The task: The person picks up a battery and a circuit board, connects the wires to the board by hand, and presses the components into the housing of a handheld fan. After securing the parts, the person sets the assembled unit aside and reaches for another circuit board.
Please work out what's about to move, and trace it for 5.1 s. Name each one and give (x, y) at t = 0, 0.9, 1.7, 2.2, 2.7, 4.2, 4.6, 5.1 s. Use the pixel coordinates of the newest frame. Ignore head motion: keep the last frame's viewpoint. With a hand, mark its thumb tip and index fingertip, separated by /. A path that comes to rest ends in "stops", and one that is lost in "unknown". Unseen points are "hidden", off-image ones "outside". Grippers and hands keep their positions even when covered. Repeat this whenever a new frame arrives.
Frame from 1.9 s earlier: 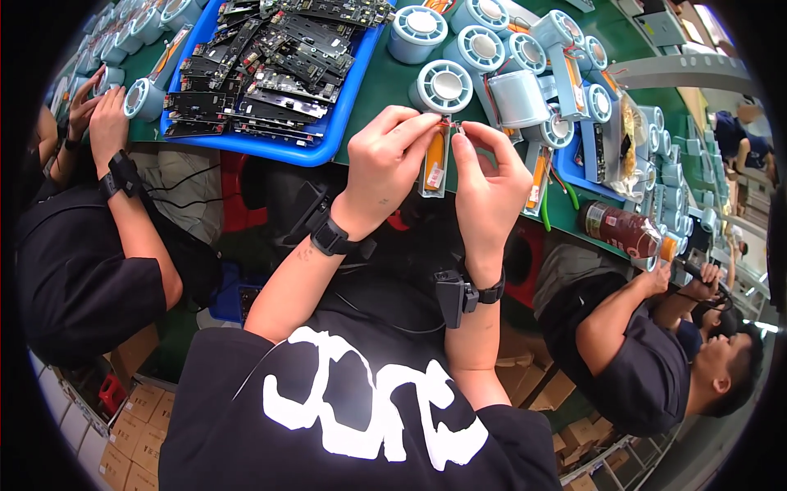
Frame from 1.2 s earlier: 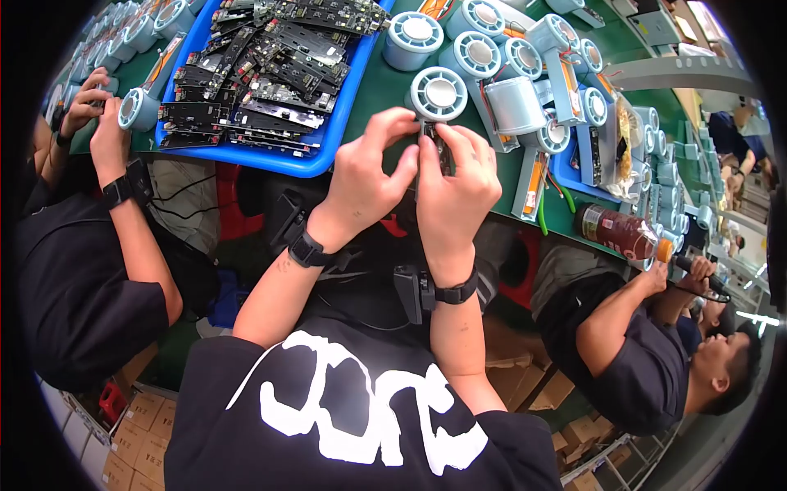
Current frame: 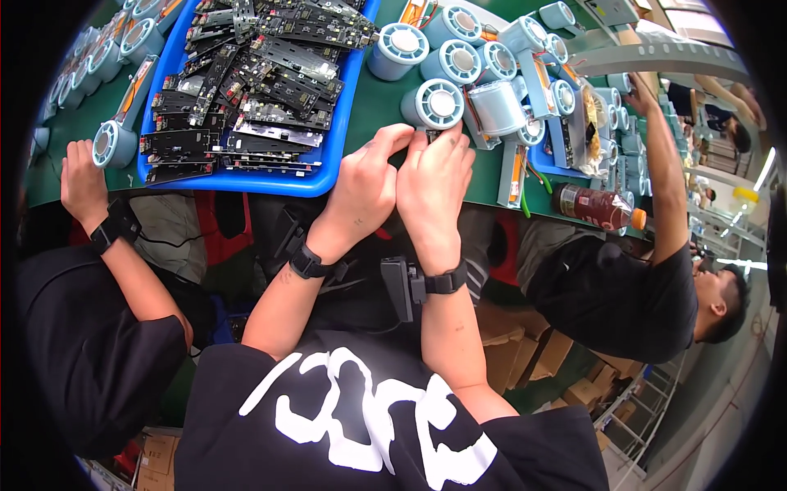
light blue handheld fan housing: (434, 114) (579, 44) outside outside outside outside outside hidden
light blue handheld fan housing: (402, 43) (402, 43) (402, 43) (391, 60) (455, 44) (405, 125) stops
narrow black circuit board: (432, 135) (581, 106) outside outside outside outside outside hidden
narrow black circuit board: hidden hidden hidden hidden hidden (373, 211) (381, 169) (374, 169)
left hand: (388, 162)/(406, 129) (381, 145)/(386, 114) (378, 137)/(384, 110) (411, 165)/(406, 168) (337, 40)/(339, 27) (389, 228)/(390, 197) (404, 161)/(404, 160) (380, 168)/(380, 135)
right hand: (412, 134)/(454, 120) (504, 113)/(522, 106) outside (407, 66)/(397, 23) (454, 40)/(505, 70) (425, 181)/(425, 170) (431, 158)/(433, 148) (414, 149)/(410, 136)

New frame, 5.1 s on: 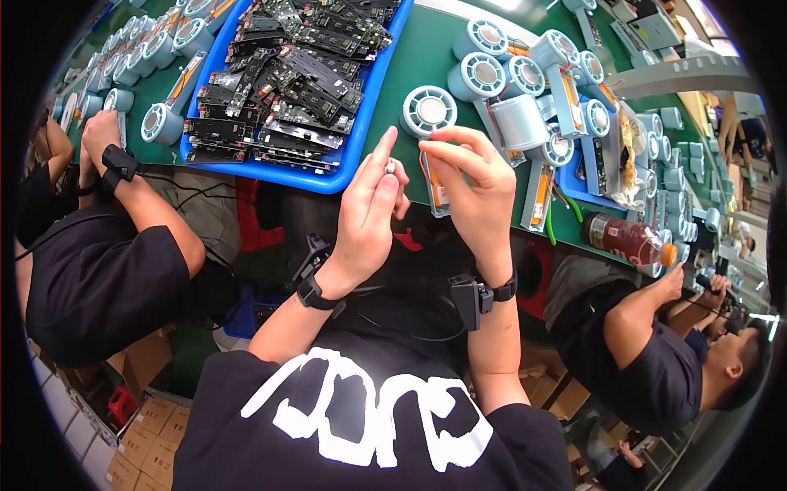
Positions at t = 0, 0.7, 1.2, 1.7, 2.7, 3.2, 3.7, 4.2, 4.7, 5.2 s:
narrow black circuit board: (391, 174) (401, 173) (406, 169) (409, 164) (409, 164) (410, 164) (413, 166) (415, 168) (420, 202) (487, 174)
right hand: (432, 159)/(429, 146) (423, 161)/(421, 150) (425, 163)/(422, 154) (427, 169)/(425, 161) (427, 164)/(422, 153) (427, 165)/(423, 153) (429, 163)/(428, 153) (427, 161)/(427, 153) (411, 233)/(433, 178) (486, 198)/(491, 156)

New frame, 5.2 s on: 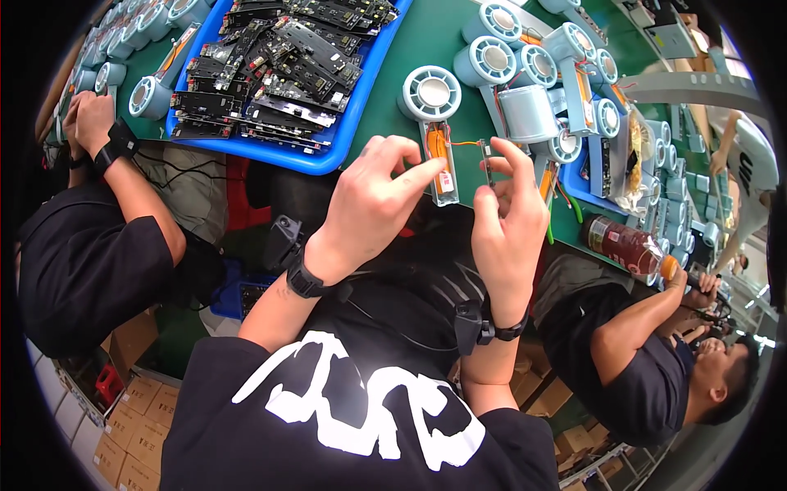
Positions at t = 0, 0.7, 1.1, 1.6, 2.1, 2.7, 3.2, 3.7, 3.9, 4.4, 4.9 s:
narrow black circuit board: (488, 166) (468, 174) (466, 173) (468, 168) (458, 164) (456, 164) (460, 116) (474, 146) (474, 155) (476, 156) (466, 164)
left hand: (408, 177)/(430, 151) (437, 157)/(441, 148) (441, 155)/(439, 146) (440, 154)/(435, 149) (444, 149)/(437, 149) (449, 152)/(441, 154) (433, 158)/(420, 142) (436, 152)/(437, 139) (436, 148)/(440, 136) (439, 153)/(449, 143) (449, 162)/(444, 150)
right hand: (486, 191)/(494, 147) (475, 172)/(468, 149) (472, 170)/(466, 147) (466, 173)/(469, 149) (456, 175)/(463, 151) (448, 176)/(457, 154) (463, 127)/(466, 98) (476, 136)/(477, 111) (480, 148)/(483, 123) (474, 160)/(481, 136) (459, 179)/(472, 155)

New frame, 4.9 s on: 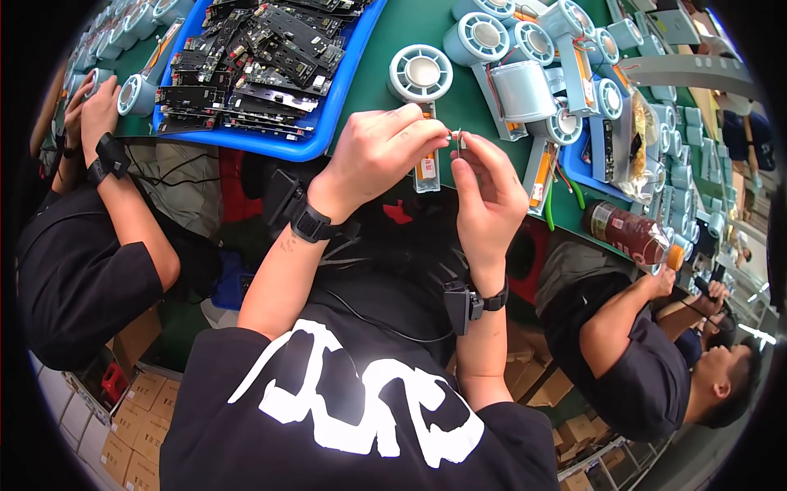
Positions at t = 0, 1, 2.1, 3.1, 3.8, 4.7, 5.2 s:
right hand: (452, 161)/(465, 135) (456, 164)/(465, 138) (461, 166)/(466, 140) (464, 164)/(467, 137) (464, 160)/(468, 134) (463, 165)/(463, 137) (473, 158)/(473, 133)

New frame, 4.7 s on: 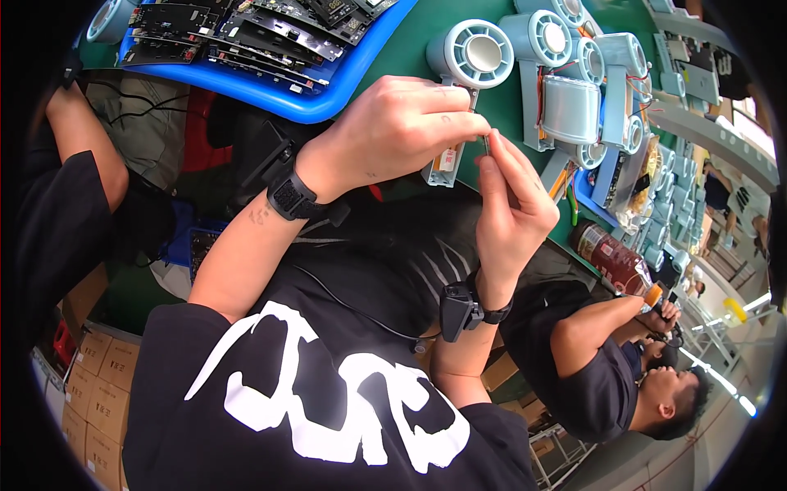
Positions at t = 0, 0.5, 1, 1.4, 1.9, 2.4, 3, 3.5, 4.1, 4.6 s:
narrow black circuit board: (488, 146) (500, 143) (492, 122) (498, 121) (511, 120) (481, 118) (487, 114) (465, 118) (454, 106) (467, 124)
left hand: (460, 137)/(480, 122) (471, 139)/(473, 111) (464, 105)/(467, 86) (458, 108)/(486, 83) (463, 99)/(471, 85) (455, 90)/(462, 79) (446, 108)/(472, 90) (412, 117)/(434, 91) (413, 116)/(429, 89) (413, 116)/(426, 104)
right hand: (482, 161)/(491, 132) (496, 158)/(504, 131) (488, 130)/(499, 105) (498, 129)/(505, 99) (500, 125)/(502, 96) (476, 128)/(489, 107) (482, 126)/(494, 103) (458, 111)/(477, 89) (443, 125)/(473, 97) (443, 135)/(503, 112)

